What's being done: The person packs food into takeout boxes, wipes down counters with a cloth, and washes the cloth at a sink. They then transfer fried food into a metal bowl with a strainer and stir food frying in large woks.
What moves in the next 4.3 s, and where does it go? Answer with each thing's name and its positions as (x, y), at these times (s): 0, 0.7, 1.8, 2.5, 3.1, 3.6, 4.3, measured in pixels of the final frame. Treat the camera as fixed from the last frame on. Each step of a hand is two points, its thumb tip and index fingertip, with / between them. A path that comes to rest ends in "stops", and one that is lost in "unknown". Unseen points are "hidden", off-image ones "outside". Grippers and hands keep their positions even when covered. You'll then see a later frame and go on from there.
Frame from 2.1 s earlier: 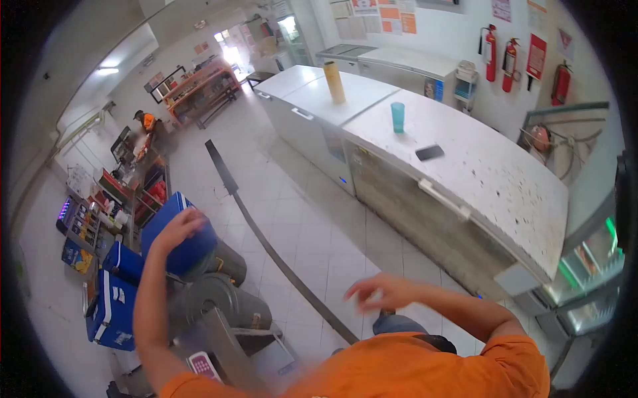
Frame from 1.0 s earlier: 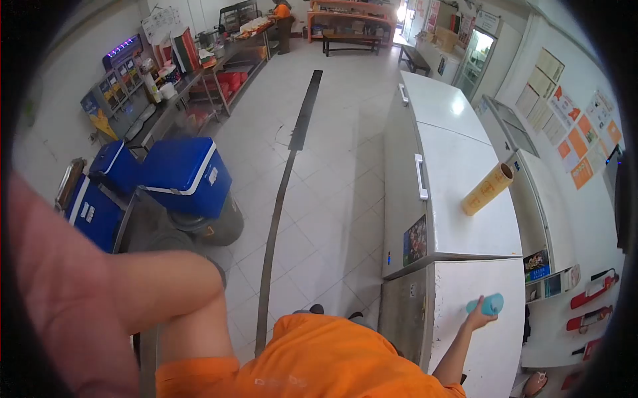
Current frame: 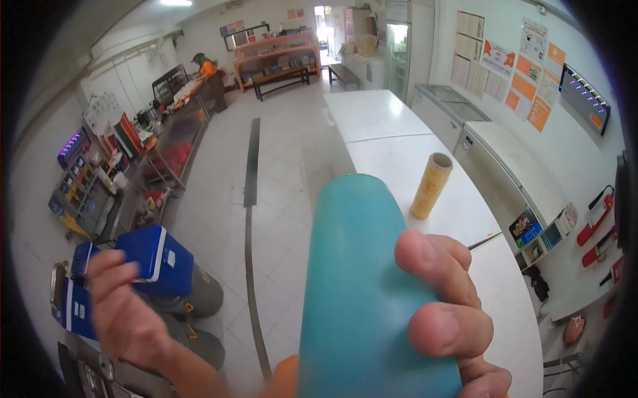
teal plastic cup: (371, 294) (389, 230) hidden hidden hidden hidden hidden
left hand: (142, 336)/(122, 283) (285, 314)/(283, 308) (240, 188)/(239, 192) (227, 160)/(227, 164) (219, 118)/(219, 123) (206, 101)/(209, 103) (198, 93)/(198, 95)
right hand: (336, 378)/(374, 336) (388, 204)/(418, 158) (380, 168)/(390, 176) (306, 109)/(310, 111) (248, 95)/(251, 99) (226, 95)/(231, 100) (218, 85)/(218, 87)

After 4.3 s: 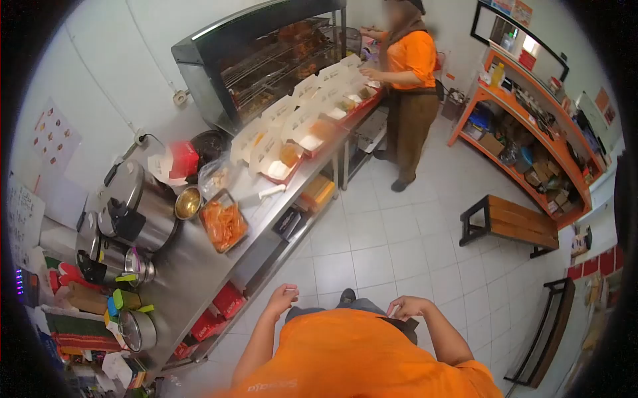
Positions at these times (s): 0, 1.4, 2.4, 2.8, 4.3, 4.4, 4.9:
left hand: (297, 292)/(296, 289) (323, 154)/(322, 159) (252, 93)/(234, 99) (253, 100)/(232, 99) (257, 153)/(252, 152) (256, 155)/(253, 155) (255, 154)/(242, 148)
right hand: (392, 318)/(388, 315) (399, 171)/(398, 174) (369, 143)/(364, 149) (339, 119)/(333, 121) (367, 171)/(367, 173) (359, 164)/(360, 166) (344, 154)/(343, 152)

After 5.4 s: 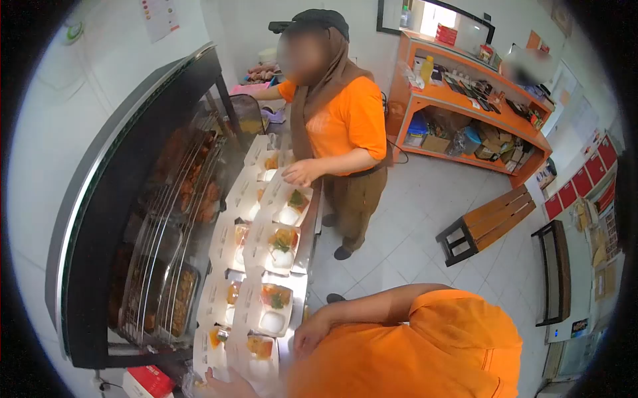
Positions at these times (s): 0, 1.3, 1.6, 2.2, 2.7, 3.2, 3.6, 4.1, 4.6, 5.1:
left hand: (227, 368)/(208, 371) (235, 385)/(233, 384) (252, 393)/(249, 395) (260, 393)/(255, 391) (289, 384)/(271, 375) (269, 389)/(265, 383) (261, 389)/(250, 385) (262, 382)/(256, 377) (261, 374)/(262, 376) (255, 366)/(249, 363)
right hand: (309, 360)/(306, 361) (317, 342)/(310, 336) (287, 383)/(276, 375) (282, 358)/(286, 353) (297, 378)/(294, 377) (288, 367)/(276, 362) (293, 359)/(284, 348) (283, 343)/(280, 330) (285, 344)/(285, 341) (269, 349)/(266, 344)

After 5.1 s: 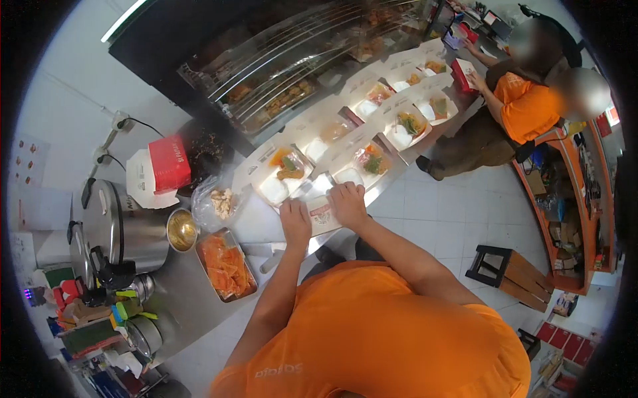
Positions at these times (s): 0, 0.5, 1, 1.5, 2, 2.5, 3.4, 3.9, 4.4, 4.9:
red and white takeout box: (321, 214) (310, 205) (301, 207) stops
red and white takeout box: (361, 167) (361, 170) (370, 171) (376, 177) (375, 174) (370, 169) (372, 175) (370, 176) (356, 178) (368, 171)
left hand: (304, 209)/(301, 202) (288, 206)/(285, 202) (346, 189)/(339, 191) (361, 194)/(358, 175) (352, 175)/(348, 160) (354, 161)/(358, 170) (364, 162)/(358, 158) (357, 158)/(351, 160) (343, 163)/(341, 165) (361, 156)/(359, 153)
right hand: (333, 202)/(334, 195) (356, 185)/(370, 179) (387, 181)/(393, 176) (407, 197)/(407, 188) (409, 176)/(409, 169) (403, 166)/(404, 165) (387, 155)/(387, 154) (383, 155)/(381, 155) (365, 154)/(365, 150) (387, 134)/(392, 128)

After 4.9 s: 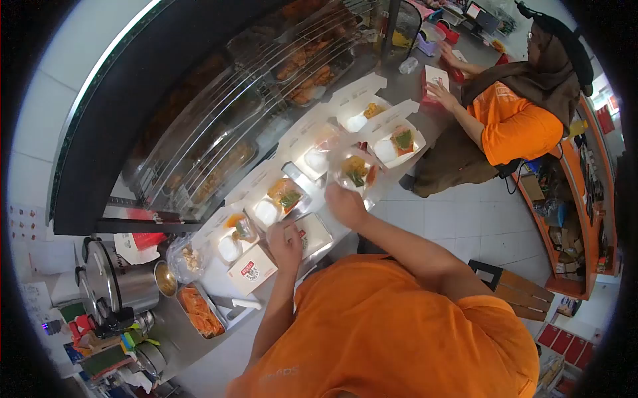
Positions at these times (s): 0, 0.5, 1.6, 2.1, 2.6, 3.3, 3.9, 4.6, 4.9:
red and white takeout box: (310, 235) (296, 240) stops
red and white takeout box: (354, 171) (365, 184) (358, 194) (362, 190) (361, 195) (354, 195) (339, 194) stops
red and white takeout box: (396, 144) (396, 144) (396, 144) (396, 144) (396, 144) (396, 144) (407, 140) (441, 117) (438, 121)
left hand: (293, 228)/(292, 225) (343, 201)/(336, 176) (337, 198)/(336, 205) (348, 183)/(345, 174) (345, 181)/(340, 182) (329, 184)/(332, 185) (382, 144)/(381, 135) (422, 129)/(426, 116) (418, 122)/(413, 111)
right hand: (325, 197)/(331, 189) (393, 212)/(391, 205) (386, 186)/(388, 188) (375, 181)/(374, 170) (372, 173)/(374, 173) (360, 156)/(365, 150) (406, 158)/(405, 153) (461, 135)/(464, 127) (459, 128)/(461, 123)

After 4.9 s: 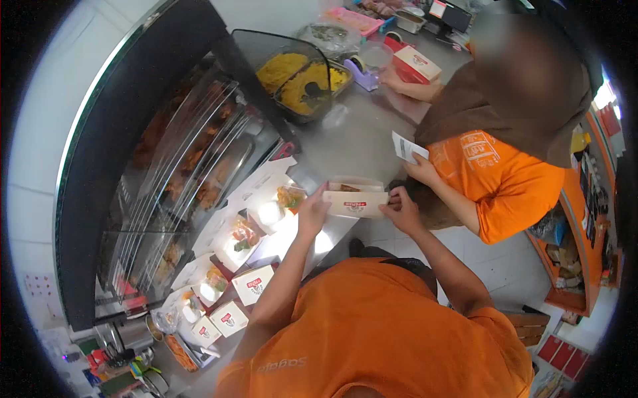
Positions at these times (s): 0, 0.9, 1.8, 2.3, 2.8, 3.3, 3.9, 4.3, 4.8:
red and white takeout box: (356, 200) (366, 194) (360, 154) (357, 164) stops
red and white takeout box: (278, 204) (278, 204) (271, 208) (288, 206) (289, 206) (296, 220) (290, 234) (297, 231) (294, 228)
left hand: (329, 207)/(325, 192) (338, 192)/(337, 176) (290, 169)/(283, 164) (315, 229)/(309, 221) (312, 231)/(308, 220) (290, 263)/(292, 256) (276, 270)/(281, 260) (270, 267)/(270, 258) (267, 264)/(259, 250)
right hand: (384, 206)/(391, 196) (386, 197)/(377, 194) (360, 192)/(358, 181) (324, 197)/(331, 168) (308, 188)/(312, 180) (318, 237)/(319, 209) (309, 245)/(310, 221) (327, 233)/(330, 221) (316, 228)/(314, 221)

